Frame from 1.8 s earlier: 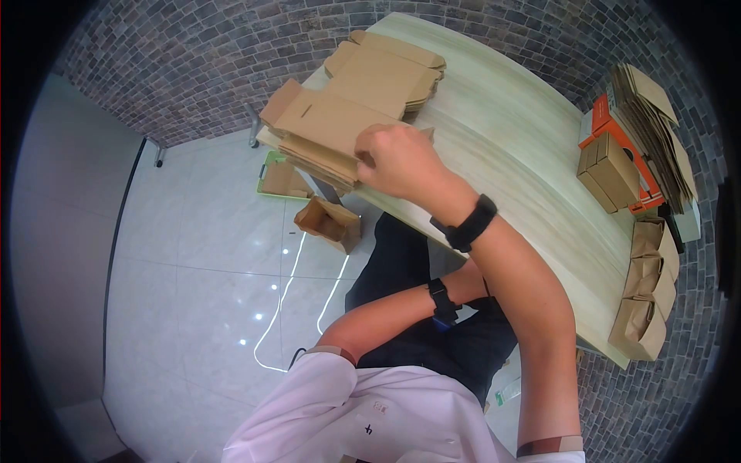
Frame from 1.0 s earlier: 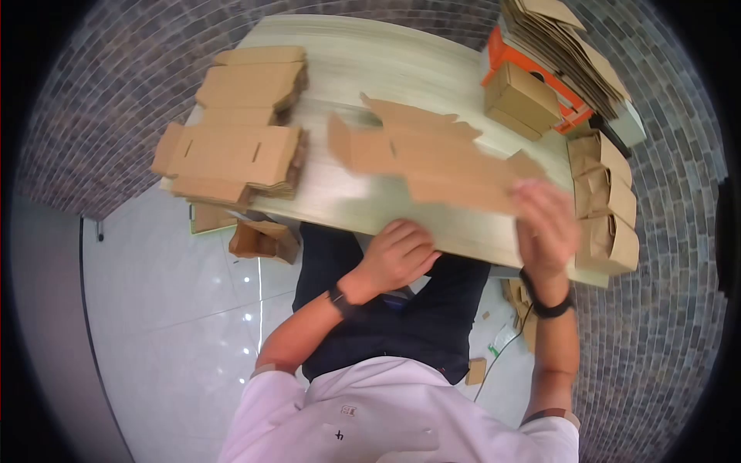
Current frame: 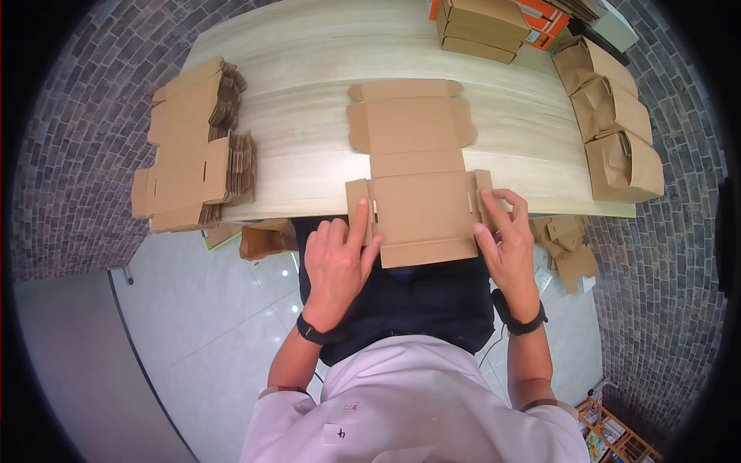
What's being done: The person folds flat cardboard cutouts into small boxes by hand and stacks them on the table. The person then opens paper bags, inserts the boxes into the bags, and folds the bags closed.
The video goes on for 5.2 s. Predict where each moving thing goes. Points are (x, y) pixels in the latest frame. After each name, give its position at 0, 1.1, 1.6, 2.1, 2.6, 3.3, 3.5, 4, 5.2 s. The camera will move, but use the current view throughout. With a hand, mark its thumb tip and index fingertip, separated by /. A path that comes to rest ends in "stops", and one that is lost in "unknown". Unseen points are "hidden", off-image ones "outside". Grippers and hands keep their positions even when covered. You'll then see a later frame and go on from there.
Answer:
brown cardboard box cutout: (419, 179) (418, 161) (422, 170) (423, 178) (428, 173) (421, 172) (419, 175) (425, 173) (412, 154)
left hand: (370, 238)/(364, 199) (371, 174)/(365, 128) (373, 172)/(378, 134) (384, 180)/(352, 133) (396, 177)/(380, 131) (396, 178)/(380, 130) (401, 179)/(384, 135) (415, 229)/(386, 129) (364, 130)/(364, 145)
right hand: (483, 220)/(487, 193) (478, 186)/(478, 159) (479, 188)/(494, 144) (477, 184)/(480, 146) (478, 185)/(484, 162) (474, 184)/(479, 137) (470, 187)/(477, 135) (477, 177)/(476, 143) (483, 144)/(473, 120)

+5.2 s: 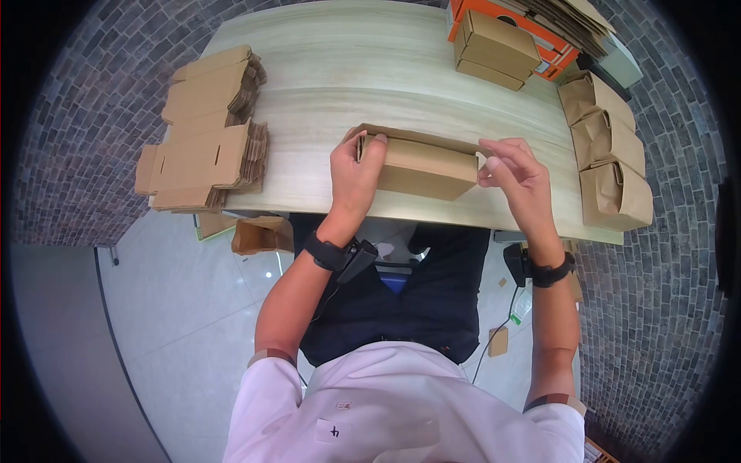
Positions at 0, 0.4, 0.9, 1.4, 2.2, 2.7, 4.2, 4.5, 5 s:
brown cardboard box cutout: (423, 163) (423, 164) (423, 163) (422, 165) (418, 165) (404, 177) (424, 169) (423, 184) (428, 167)
left hand: (381, 136)/(378, 150) (381, 135)/(383, 147) (380, 137)/(378, 150) (381, 138)/(381, 148) (381, 145)/(382, 141) (390, 142)/(386, 135) (388, 163)/(390, 148) (402, 210)/(392, 170) (422, 225)/(415, 184)
right hand: (489, 161)/(482, 138) (479, 165)/(474, 141) (475, 162)/(471, 141) (479, 165)/(471, 141) (473, 170)/(470, 141) (371, 147)/(342, 142) (466, 178)/(463, 166) (467, 187)/(461, 156) (465, 173)/(466, 149)

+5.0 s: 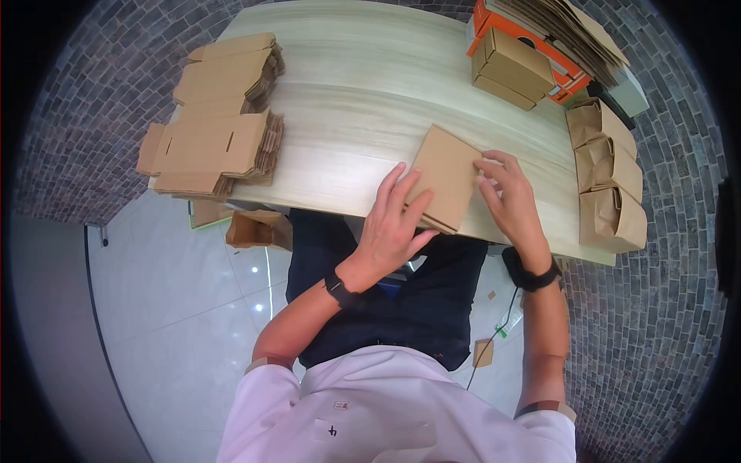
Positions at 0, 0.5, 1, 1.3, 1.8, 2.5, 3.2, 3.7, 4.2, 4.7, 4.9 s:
brown cardboard box cutout: (443, 177) (471, 176) (498, 124) (502, 119) (501, 116) (510, 115) stops
brown cardboard box cutout: (208, 126) (208, 126) (208, 126) (208, 126) (208, 126) (208, 126) (203, 129) (202, 127) outside (410, 166) (410, 167)
left hand: (430, 232)/(430, 192) (447, 244)/(451, 201) (432, 204)/(432, 182) (431, 207)/(431, 190) (432, 207)/(429, 194) (431, 212)/(425, 198) (429, 214)/(430, 190) (428, 215)/(430, 190) (425, 212)/(421, 201) (336, 212)/(305, 179) (340, 195)/(315, 158)
right hand: (476, 186)/(479, 163) (468, 201)/(489, 150) (503, 150)/(491, 104) (508, 143)/(492, 98) (508, 137)/(492, 95) (388, 143)/(367, 100) (225, 178)/(207, 172) (219, 165)/(216, 161) outside (477, 229)/(480, 204) (490, 209)/(504, 183)

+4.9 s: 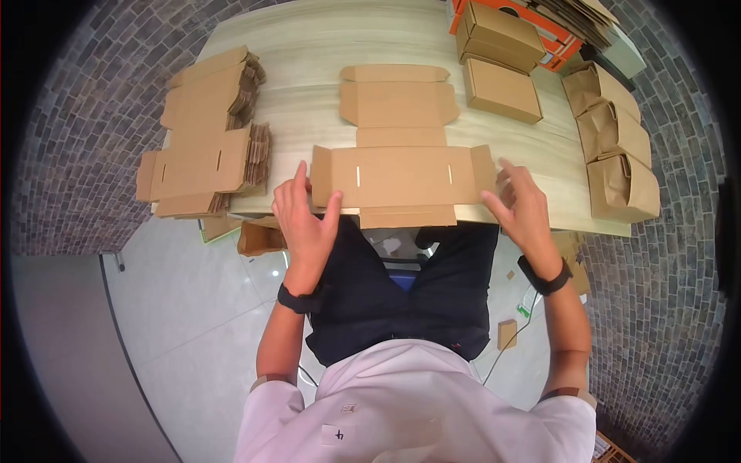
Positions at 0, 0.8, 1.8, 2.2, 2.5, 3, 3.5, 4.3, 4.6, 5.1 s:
brown cardboard box cutout: (402, 157) (399, 170) (400, 163) (411, 186) (411, 181) (413, 180) (406, 186) (407, 171) (395, 171) (396, 170)
left hand: (334, 195)/(303, 162) (347, 206)/(344, 168) (353, 180)/(361, 140) (373, 184)/(354, 142) (371, 195)/(349, 149) (377, 193)/(354, 146) (382, 186)/(364, 153) (388, 226)/(348, 145) (359, 159)/(357, 153) (357, 155)/(358, 151)
right hand: (491, 191)/(502, 161) (460, 191)/(460, 164) (464, 180)/(468, 145) (461, 180)/(468, 146) (465, 176)/(465, 150) (466, 177)/(464, 151) (452, 196)/(453, 145) (450, 173)/(438, 160) (459, 161)/(448, 145) (465, 174)/(453, 149)

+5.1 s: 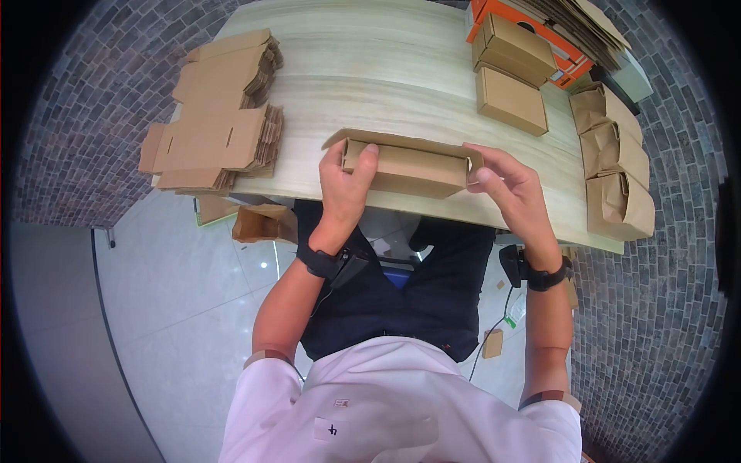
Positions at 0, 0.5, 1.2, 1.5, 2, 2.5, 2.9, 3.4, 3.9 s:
brown cardboard box cutout: (408, 163) (407, 165) (408, 166) (406, 164) (383, 173) (381, 176) (388, 168) (411, 179) (412, 154)
left hand: (372, 145)/(372, 142) (373, 145)/(372, 146) (379, 148)/(372, 145) (381, 152)/(373, 147) (386, 152)/(372, 129) (382, 156)/(363, 131) (354, 149)/(365, 145) (368, 178)/(377, 148) (419, 217)/(405, 170)
right hand: (474, 174)/(464, 149) (469, 169)/(460, 144) (466, 184)/(459, 151) (423, 158)/(411, 115) (355, 144)/(342, 148) (357, 148)/(335, 152) (364, 140)/(337, 114) (447, 184)/(455, 171) (458, 164)/(449, 136)

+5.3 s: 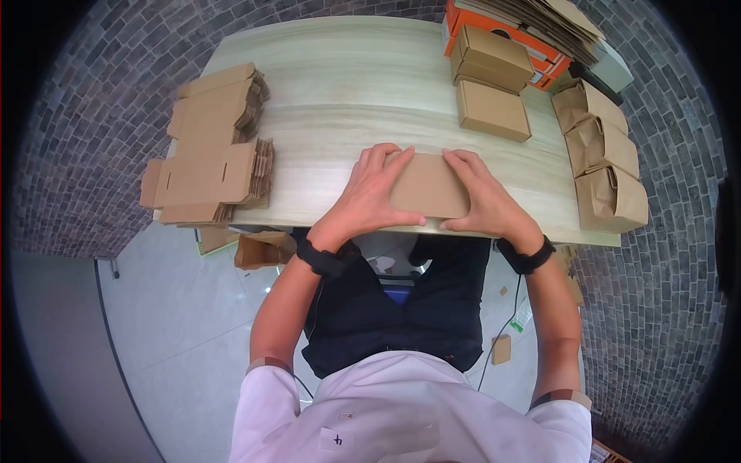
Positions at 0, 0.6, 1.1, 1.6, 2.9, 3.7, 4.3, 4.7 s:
brown cardboard box cutout: (427, 185) (496, 104) stops
brown cardboard box cutout: (203, 155) (203, 155) (203, 155) (203, 155) (204, 159) (191, 148) (368, 156) (383, 186)
left hand: (418, 222)/(409, 150) (415, 207)/(398, 148) (414, 206)/(404, 172) (414, 208)/(403, 178) (401, 201)/(398, 183) (394, 208)/(391, 183) (353, 251)/(343, 259) (327, 241)/(305, 224)
right hand: (447, 225)/(446, 151) (519, 142)/(520, 81) (525, 132)/(515, 82) (527, 130)/(519, 90) (207, 224)/(205, 196) (196, 169)/(200, 167) (448, 205)/(440, 192) (473, 213)/(480, 192)

